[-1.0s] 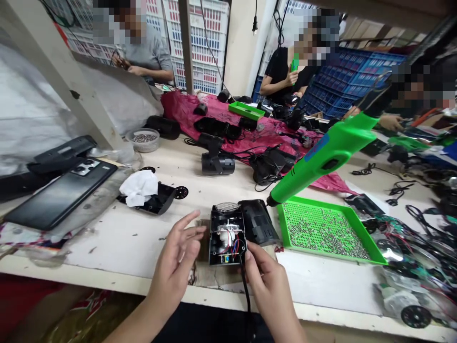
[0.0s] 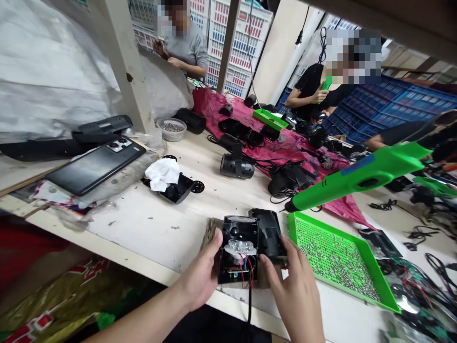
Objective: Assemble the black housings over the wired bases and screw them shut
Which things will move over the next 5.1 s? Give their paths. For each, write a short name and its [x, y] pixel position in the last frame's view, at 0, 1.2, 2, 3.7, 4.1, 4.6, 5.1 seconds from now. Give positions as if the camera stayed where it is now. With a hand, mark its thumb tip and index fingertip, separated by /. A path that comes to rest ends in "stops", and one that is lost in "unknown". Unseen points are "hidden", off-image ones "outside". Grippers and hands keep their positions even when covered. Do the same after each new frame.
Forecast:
black wired base with bracket and cord: [239, 252] [232, 241] [220, 247] [219, 238] [226, 248] [230, 245] [255, 291]
black housing cover: [270, 234] [269, 240] [234, 242] [232, 237] [234, 234] [237, 234] [262, 275]
left hand: [221, 228]/[243, 231] [210, 223]/[235, 224] [205, 223]/[231, 217] [236, 236]/[227, 222] [236, 235]/[239, 233] [238, 235]/[239, 232] [273, 309]/[265, 255]
right hand: [265, 256]/[281, 235] [267, 266]/[287, 237] [226, 272]/[258, 236] [222, 271]/[261, 242] [248, 279]/[270, 249] [260, 279]/[258, 291] [272, 246]/[266, 227]

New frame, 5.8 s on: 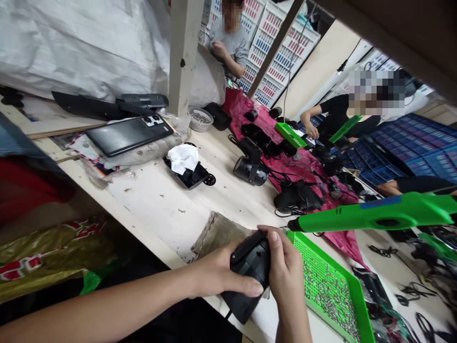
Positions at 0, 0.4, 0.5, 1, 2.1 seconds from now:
black wired base with bracket and cord: [244, 279] [235, 264] [235, 262] [229, 245] [242, 270]
black housing cover: [251, 272] [243, 257] [243, 255] [238, 241] [250, 266]
green electric screwdriver: [375, 213] [366, 217] [369, 223] [444, 278] outside
left hand: [260, 292]/[261, 253] [244, 255]/[244, 247] [243, 250]/[244, 247] [239, 234]/[239, 240] [262, 269]/[250, 240]
right hand: [271, 234]/[261, 231] [395, 247]/[336, 205] [397, 241]/[333, 201] outside/[373, 239] outside/[433, 299]

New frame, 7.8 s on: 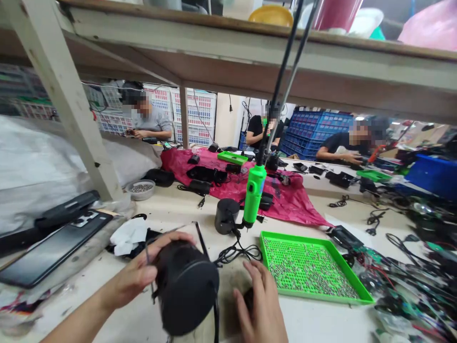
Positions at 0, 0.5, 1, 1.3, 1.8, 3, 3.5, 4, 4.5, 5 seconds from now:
green electric screwdriver: [253, 194] [253, 194] [253, 194] [253, 194] [253, 194] [253, 194] [253, 194] [253, 203] [300, 235] [288, 229]
black wired base with bracket and cord: [182, 291] [151, 335] [170, 331] [181, 330] [193, 315] [168, 317] [131, 289] [199, 307] [196, 306] [203, 305]
black housing cover: [187, 274] [158, 325] [177, 316] [186, 312] [200, 300] [176, 300] [139, 272] [204, 297] [201, 296] [209, 296]
left hand: [160, 261]/[191, 235] [121, 311]/[176, 299] unknown
right hand: [242, 287]/[243, 265] [251, 276]/[250, 268] [247, 271]/[241, 242] [244, 303]/[234, 276] [204, 334]/[219, 276] outside/[233, 317] unknown

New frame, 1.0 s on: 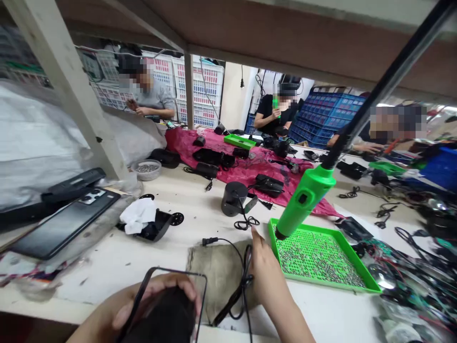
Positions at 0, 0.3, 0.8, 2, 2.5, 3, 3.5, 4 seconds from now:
green electric screwdriver: [303, 202] [303, 202] [303, 202] [303, 202] [303, 202] [274, 190] [329, 227] [324, 222]
black wired base with bracket and cord: [188, 311] [198, 309] [209, 295] [188, 301] [146, 268] [212, 286] [210, 286] [217, 285]
black housing cover: [194, 297] [202, 292] [215, 282] [195, 284] [152, 252] [217, 277] [215, 277] [222, 277]
right hand: [257, 254]/[251, 227] [260, 288]/[250, 262] [218, 311]/[234, 261] [223, 339]/[261, 311] unknown

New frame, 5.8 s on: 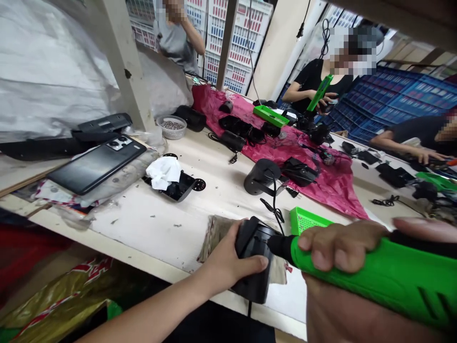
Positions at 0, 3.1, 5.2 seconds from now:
green electric screwdriver: [382, 267] hidden [366, 189]
black wired base with bracket and cord: [248, 266] [243, 253] [236, 248]
black housing cover: [255, 257] [249, 245] [246, 242]
left hand: [267, 261]/[252, 225] [254, 238]/[242, 220] [224, 215]/[246, 215]

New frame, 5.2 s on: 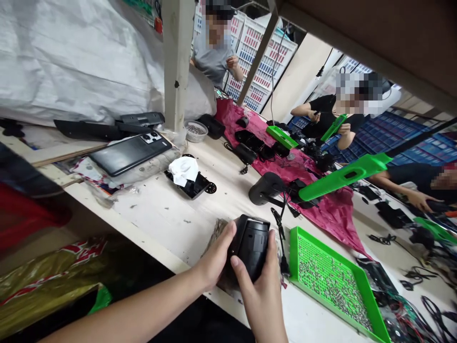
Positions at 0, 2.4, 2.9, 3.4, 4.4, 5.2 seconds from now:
black housing cover: [251, 248] [260, 256] [270, 261] [274, 257] [283, 264] [278, 262]
left hand: [236, 219]/[253, 223] [232, 215]/[251, 226] [234, 216]/[244, 220] [230, 215]/[246, 225] stops
right hand: [236, 259]/[273, 233] [257, 259]/[272, 237] [275, 262]/[274, 242] [286, 253]/[274, 247] [302, 247]/[294, 240] [295, 244]/[292, 242]

